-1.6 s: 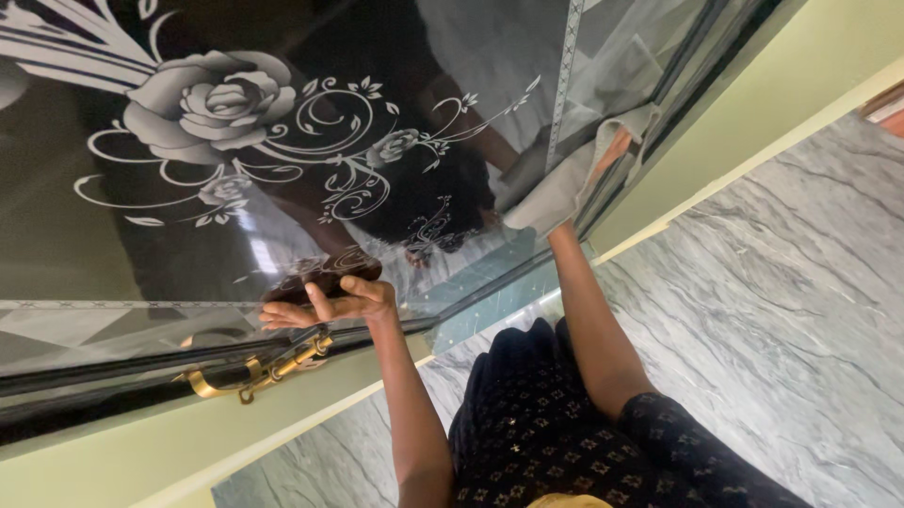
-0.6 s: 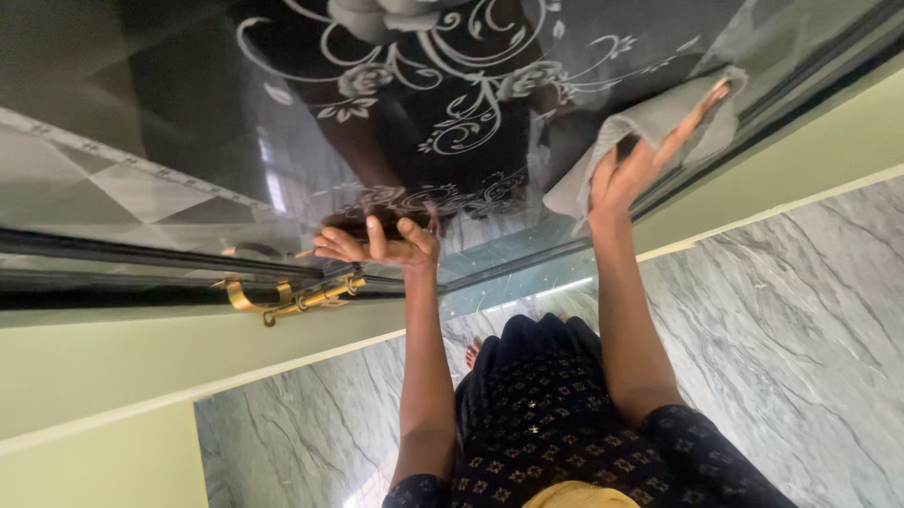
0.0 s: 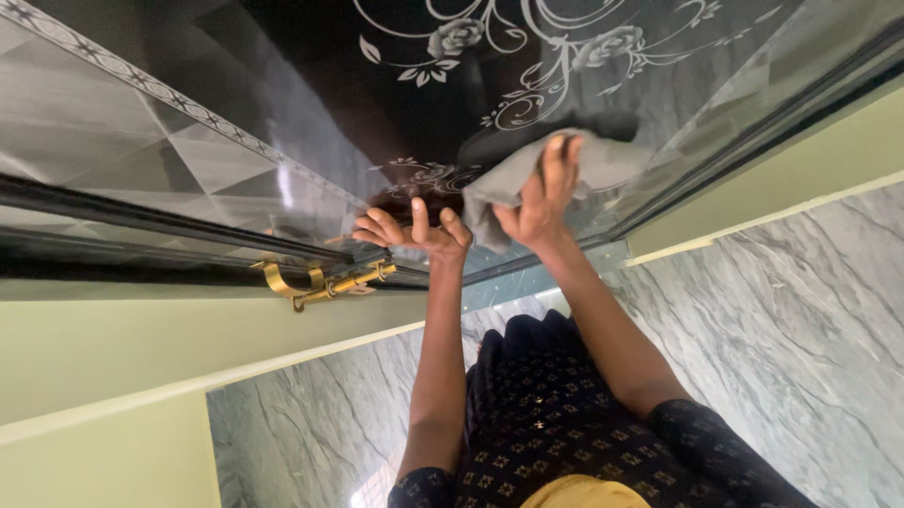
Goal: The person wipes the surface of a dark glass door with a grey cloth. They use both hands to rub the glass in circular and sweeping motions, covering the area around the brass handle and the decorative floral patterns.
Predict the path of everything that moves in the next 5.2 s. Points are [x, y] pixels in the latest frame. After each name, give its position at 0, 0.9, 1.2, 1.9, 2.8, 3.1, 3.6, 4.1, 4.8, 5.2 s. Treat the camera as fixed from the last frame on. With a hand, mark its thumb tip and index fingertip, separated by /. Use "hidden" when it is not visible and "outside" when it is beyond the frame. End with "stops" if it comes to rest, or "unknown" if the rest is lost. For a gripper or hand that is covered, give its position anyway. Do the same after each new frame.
grey cloth: [548, 175] [604, 150] [632, 131] [679, 140] [597, 173] [583, 181] [681, 123] [692, 145] [624, 113] [574, 145]
left hand: [445, 212]/[418, 199] [444, 214]/[421, 199] [432, 213]/[411, 197] [416, 212]/[390, 204] [443, 200]/[418, 190] [445, 203]/[420, 195] [439, 199]/[412, 190] [442, 198]/[415, 189] [640, 158]/[618, 115] [647, 147]/[629, 115]
right hand: [499, 197]/[529, 157] [554, 166]/[567, 145] [614, 129]/[639, 108] [671, 120]/[713, 107] [548, 194]/[596, 170] [532, 200]/[566, 171] [639, 123]/[701, 86] [720, 122]/[753, 105] [702, 105]/[712, 64] [750, 73]/[805, 21]

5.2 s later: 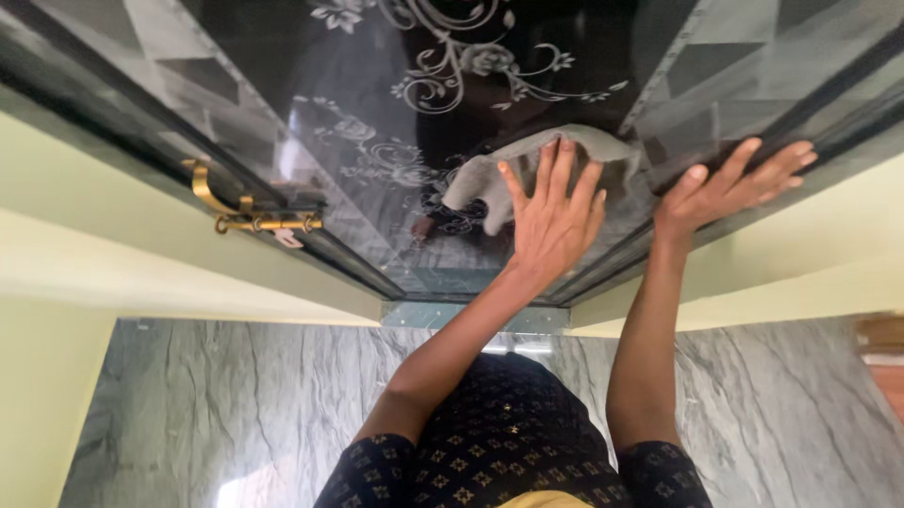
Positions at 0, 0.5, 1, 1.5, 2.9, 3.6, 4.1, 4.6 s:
grey cloth: [537, 169] [413, 184] [262, 129] [234, 147] [570, 167] [530, 40] outside outside
left hand: [597, 196]/[590, 159] [443, 193]/[416, 153] [299, 157]/[239, 102] [271, 145]/[219, 99] [586, 192]/[632, 146] [613, 62]/outside outside [804, 49]/outside
right hand: [705, 169]/[756, 139] [705, 166]/[753, 136] [712, 170]/[758, 141] [707, 180]/[750, 150] [692, 189]/[728, 159] [688, 190]/[723, 159] [681, 191]/[717, 163] [680, 195]/[715, 166]

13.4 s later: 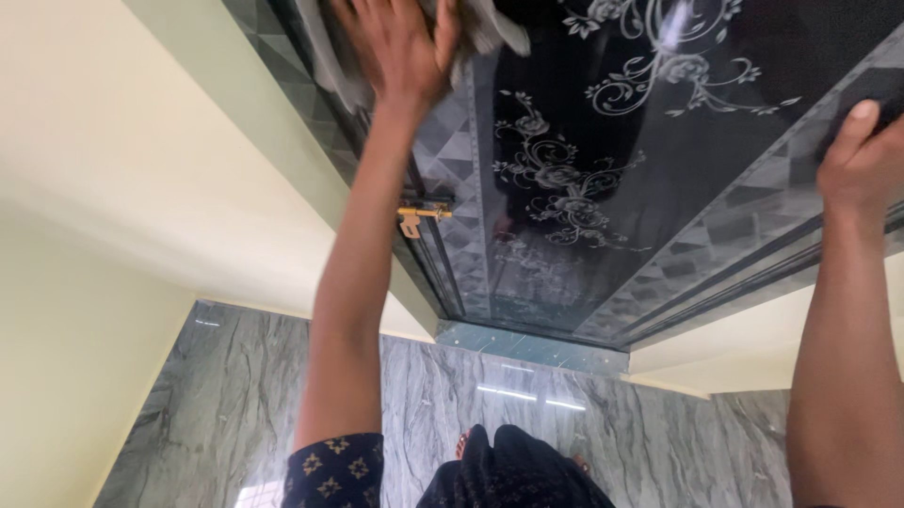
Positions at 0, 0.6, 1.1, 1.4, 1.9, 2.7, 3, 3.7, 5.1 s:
grey cloth: [403, 31] [474, 122] [469, 142] [524, 167] [703, 179] [880, 209] [846, 164] [580, 138] [642, 253]
left hand: [454, 14]/outside [506, 140]/[502, 97] [425, 162]/[409, 122] [408, 166]/[409, 131] [402, 162]/[411, 127] [400, 177]/[409, 139] [402, 181]/[407, 147] [410, 183]/[410, 171] [415, 187]/[430, 167]
right hand: [863, 126]/[891, 96] [458, 186]/[462, 132] [423, 139]/[409, 108] [477, 174]/[462, 139] [653, 169]/[669, 127] [842, 196]/outside [788, 161]/[842, 107] [531, 150]/[525, 99] [613, 241]/[587, 233]

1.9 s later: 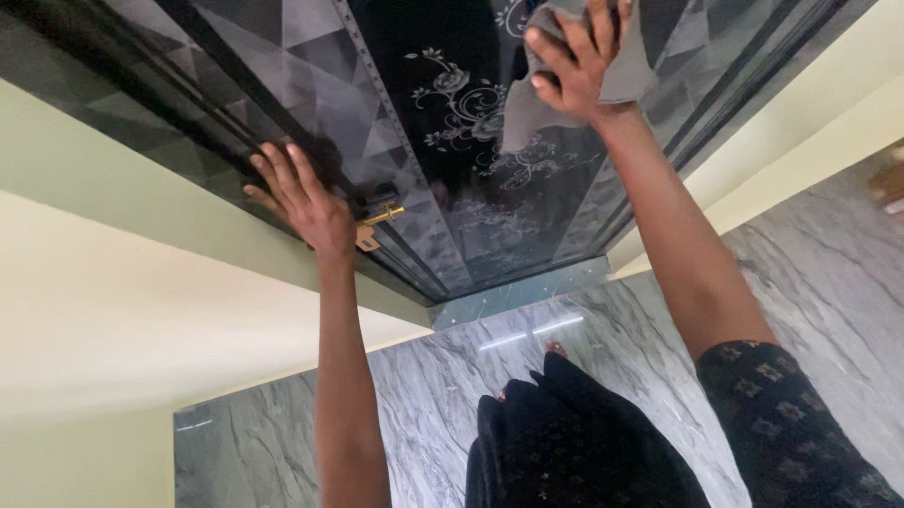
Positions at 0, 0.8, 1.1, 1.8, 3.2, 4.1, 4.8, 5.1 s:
grey cloth: [582, 68] [738, 25] outside [453, 81] [565, 161] [658, 137] [554, 113] [484, 106]
left hand: [301, 184]/[290, 146] [306, 199]/[293, 158] [310, 202]/[296, 167] [319, 201]/[310, 189] [327, 201]/[329, 175] [315, 206]/[315, 180] [320, 207]/[321, 183] [327, 203]/[321, 184]
right hand: [536, 80]/[530, 33] [704, 28]/outside [645, 17]/outside [415, 114]/[383, 66] [535, 162]/[509, 166] [656, 114]/[699, 97] [493, 122]/[524, 76] [423, 122]/[436, 72]

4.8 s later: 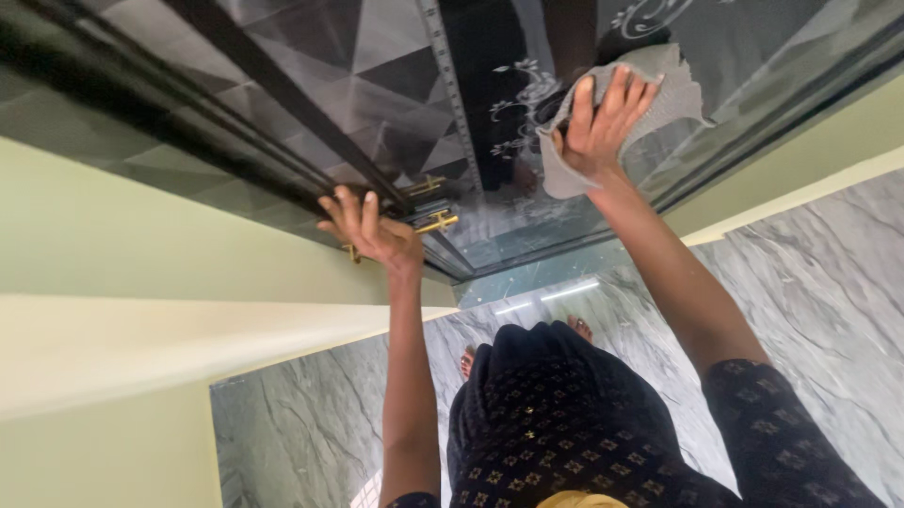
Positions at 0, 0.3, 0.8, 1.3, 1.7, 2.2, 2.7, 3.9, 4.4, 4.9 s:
grey cloth: [621, 116] [547, 113] [464, 173] [475, 110] [545, 108] [663, 96] [810, 20] outside outside hidden
left hand: [367, 217]/[370, 195] [373, 212]/[371, 197] [377, 212]/[374, 194] [383, 215]/[377, 190] [384, 214]/[377, 188] [377, 212]/[369, 182] [372, 211]/[361, 178] [432, 158]/[389, 141] stops
right hand: [551, 124]/[589, 74] [478, 130]/[495, 75] [417, 189]/[389, 167] [427, 132]/[426, 69] [502, 116]/[537, 60] [614, 108]/[652, 60] [776, 8]/outside outside outside unknown

